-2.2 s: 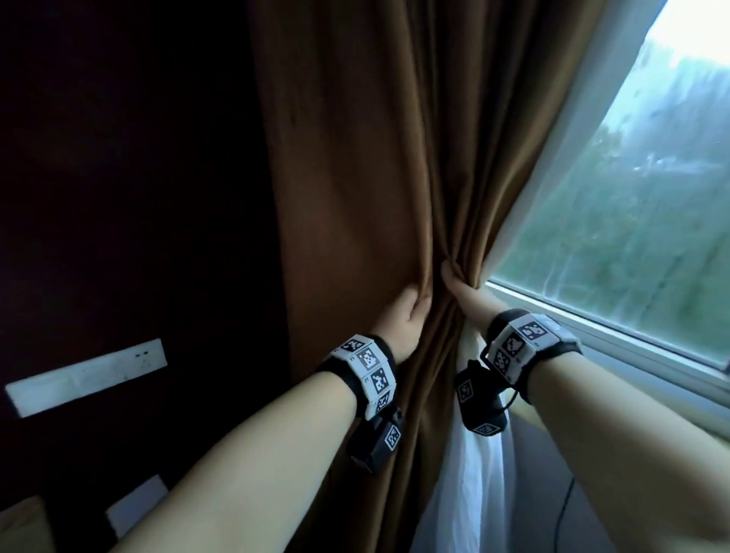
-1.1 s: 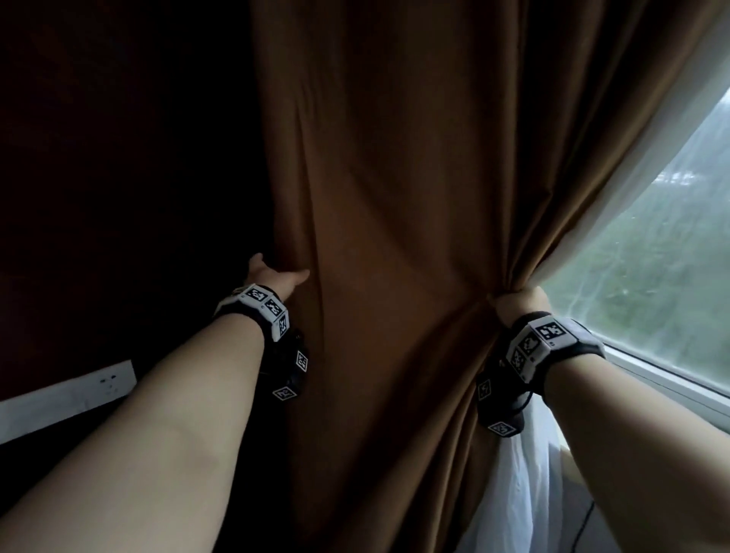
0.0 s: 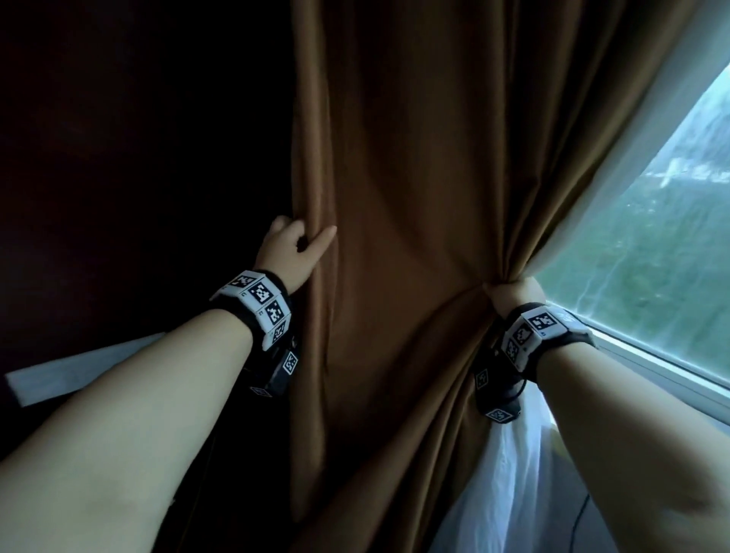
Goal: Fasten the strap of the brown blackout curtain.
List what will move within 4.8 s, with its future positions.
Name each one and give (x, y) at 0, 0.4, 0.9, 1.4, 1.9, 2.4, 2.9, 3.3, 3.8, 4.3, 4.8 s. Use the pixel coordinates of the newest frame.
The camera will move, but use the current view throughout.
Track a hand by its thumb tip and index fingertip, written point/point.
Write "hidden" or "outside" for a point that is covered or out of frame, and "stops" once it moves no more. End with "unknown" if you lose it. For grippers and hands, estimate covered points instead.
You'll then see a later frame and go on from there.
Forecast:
brown blackout curtain: (445, 239) (452, 243) (472, 232) (450, 205) (431, 219) (455, 231) (458, 228) (476, 232) (466, 229) (502, 235) (490, 219)
brown curtain strap: hidden (355, 464) (438, 421) (488, 412) (422, 362) stops
white sheer curtain: (508, 468) (503, 493) (523, 513) (508, 502) (488, 501) (517, 514) (500, 502) (527, 510) (513, 509) (547, 508) (515, 491)
left hand: (334, 226)/(323, 236) (393, 265)/(381, 220) (428, 281)/(439, 255) (467, 256)/(472, 274) (378, 210)/(397, 247) (392, 285)/(377, 262) (383, 272)/(335, 245) (389, 264)/(374, 260) (389, 256)/(329, 230) (414, 256)/(414, 259) (456, 289)/(451, 287)
right hand: (485, 282)/(504, 279) (474, 298)/(486, 287) (480, 307)/(490, 295) (420, 327)/(430, 288) (455, 309)/(453, 293) (483, 333)/(467, 318) (482, 328)/(477, 319) (503, 338)/(490, 338) (487, 331)/(485, 330) (526, 343)/(512, 337) (484, 325)/(466, 316)

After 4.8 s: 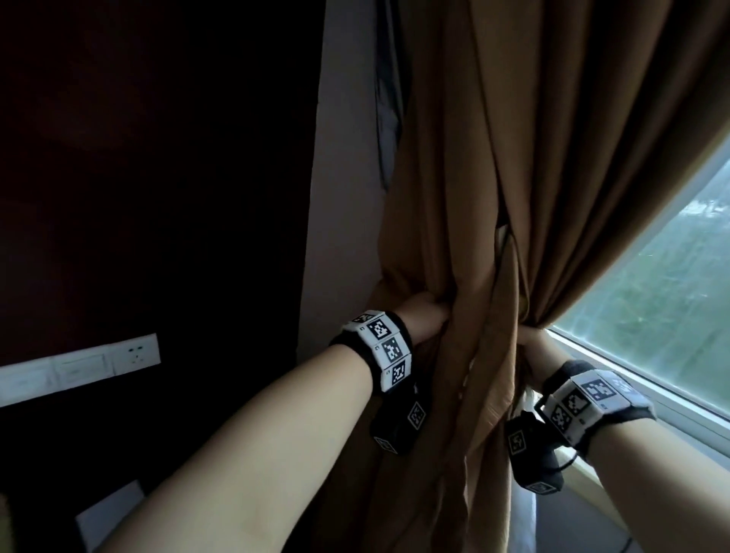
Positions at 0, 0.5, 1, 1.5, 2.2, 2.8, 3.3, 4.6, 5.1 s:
brown blackout curtain: (502, 239) (510, 246) (487, 248) (476, 252) (390, 201) (344, 174) (355, 191) (354, 173) (288, 157)
brown curtain strap: (485, 388) (485, 388) (485, 388) (417, 345) hidden hidden hidden hidden hidden
white sheer curtain: (522, 513) (528, 521) (514, 500) (509, 522) (427, 284) (377, 265) (392, 241) (400, 219) (340, 199)
silver curtain liner: hidden hidden hidden hidden (460, 296) (443, 283) (439, 304) (411, 309) (373, 295)
left hand: (466, 306)/(459, 304) (447, 299)/(391, 259) (412, 259)/(363, 239) (485, 301)/(465, 310) (412, 265)/(395, 264) (368, 255)/(340, 227) (381, 249)/(354, 248) (371, 262)/(353, 257) (323, 258)/(318, 255)
right hand: (493, 343)/(474, 333) (495, 337)/(483, 315) (494, 305)/(507, 297) (480, 306)/(494, 288) (392, 382)/(381, 313) (424, 302)/(421, 304) (373, 322)/(368, 308) (386, 323)/(396, 265) (358, 307)/(346, 286)

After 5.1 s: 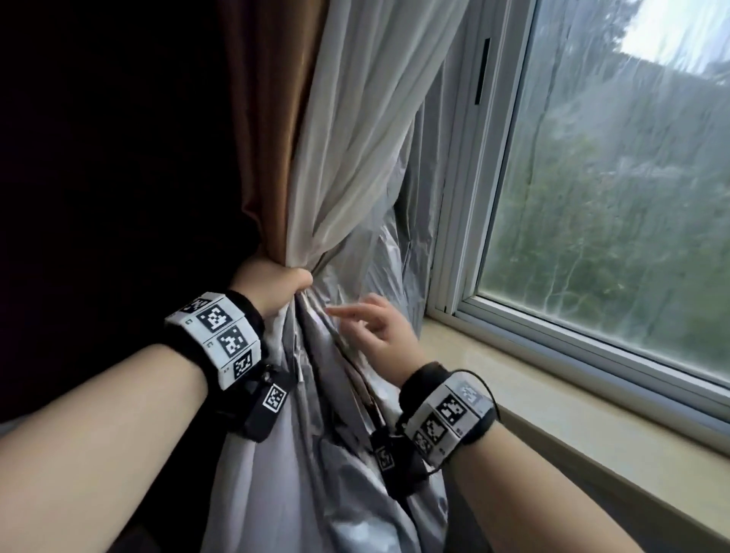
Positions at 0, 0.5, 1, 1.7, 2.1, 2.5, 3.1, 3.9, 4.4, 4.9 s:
brown blackout curtain: (271, 182) (215, 173) (207, 156) (254, 178) (278, 180) (277, 169) (263, 176) (280, 183) (252, 173) (212, 178)
white sheer curtain: (325, 217) (276, 195) (273, 183) (308, 200) (333, 201) (331, 192) (312, 196) (330, 197) (301, 197) (265, 192)
silver curtain liner: (359, 308) (342, 303) (341, 291) (347, 306) (378, 300) (370, 276) (351, 287) (357, 301) (348, 300) (320, 308)
left hand: (312, 274)/(308, 272) (249, 254)/(232, 239) (251, 250)/(232, 243) (289, 245)/(261, 229) (310, 251)/(279, 236) (311, 245)/(280, 233) (297, 254)/(285, 247) (311, 251)/(294, 241) (307, 233)/(298, 244) (257, 250)/(252, 253)
right hand: (348, 319)/(338, 299) (385, 280)/(380, 280) (268, 345)/(248, 283) (356, 262)/(355, 251) (417, 268)/(420, 269) (331, 299)/(316, 267) (295, 323)/(281, 309) (375, 282)/(368, 255) (301, 323)/(283, 256) (371, 258)/(395, 247)

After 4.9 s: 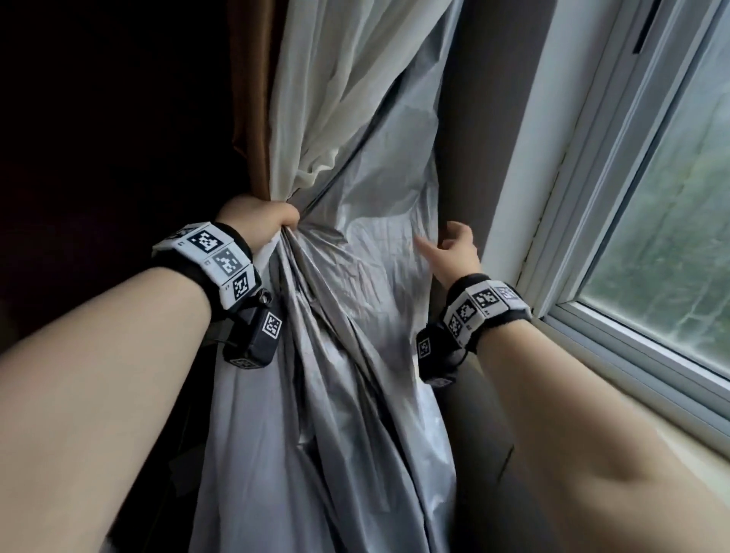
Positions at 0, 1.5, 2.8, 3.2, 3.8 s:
brown blackout curtain: (253, 137) (253, 134) (453, 173) (463, 203) (461, 188)
white sheer curtain: (308, 154) (315, 154) (434, 383) (459, 431) (448, 441)
silver curtain liner: (359, 285) (342, 298) (494, 473) (502, 477) (494, 476)
left hand: (296, 218)/(291, 221) (296, 225)/(293, 224) (440, 309)/(452, 260) (436, 280)/(428, 256) (475, 333)/(481, 277)
right hand: (417, 235)/(445, 224) (323, 264)/(329, 243) (432, 241)/(466, 226) (491, 255)/(495, 238) (442, 232)/(457, 223)

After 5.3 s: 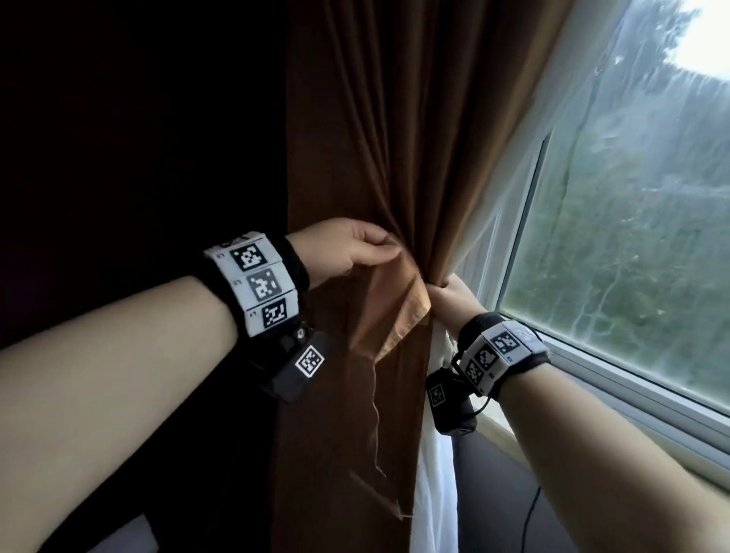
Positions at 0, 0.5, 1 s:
brown curtain strap: (394, 314) (462, 327) (422, 309)
left hand: (397, 254)/(406, 265) (469, 233)/(477, 241) (362, 241)/(302, 189)

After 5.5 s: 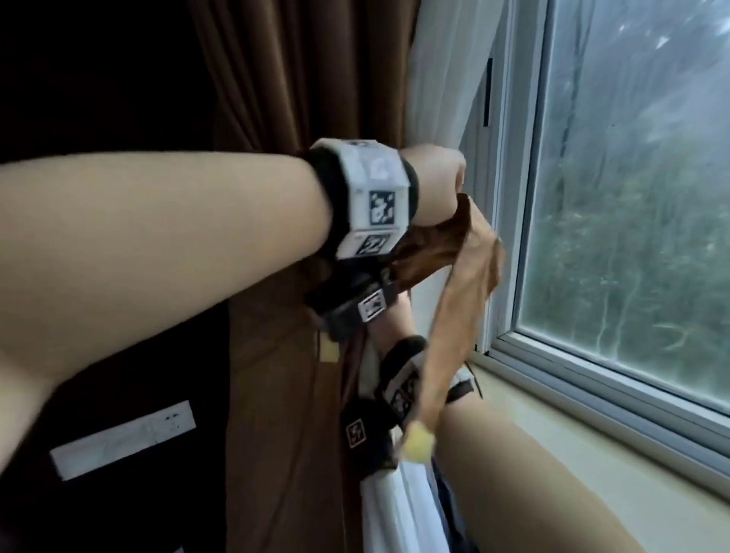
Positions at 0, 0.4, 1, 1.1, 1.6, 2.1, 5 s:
brown blackout curtain: hidden hidden (314, 188) (317, 229) (324, 213) (352, 216) hidden
brown curtain strap: hidden hidden (416, 240) (364, 256) (349, 276) (360, 287) hidden
white sheer curtain: hidden hidden (392, 475) (385, 481) (366, 409) (413, 404) hidden
silver curtain liner: hidden hidden (448, 492) (457, 500) (428, 432) (438, 412) hidden

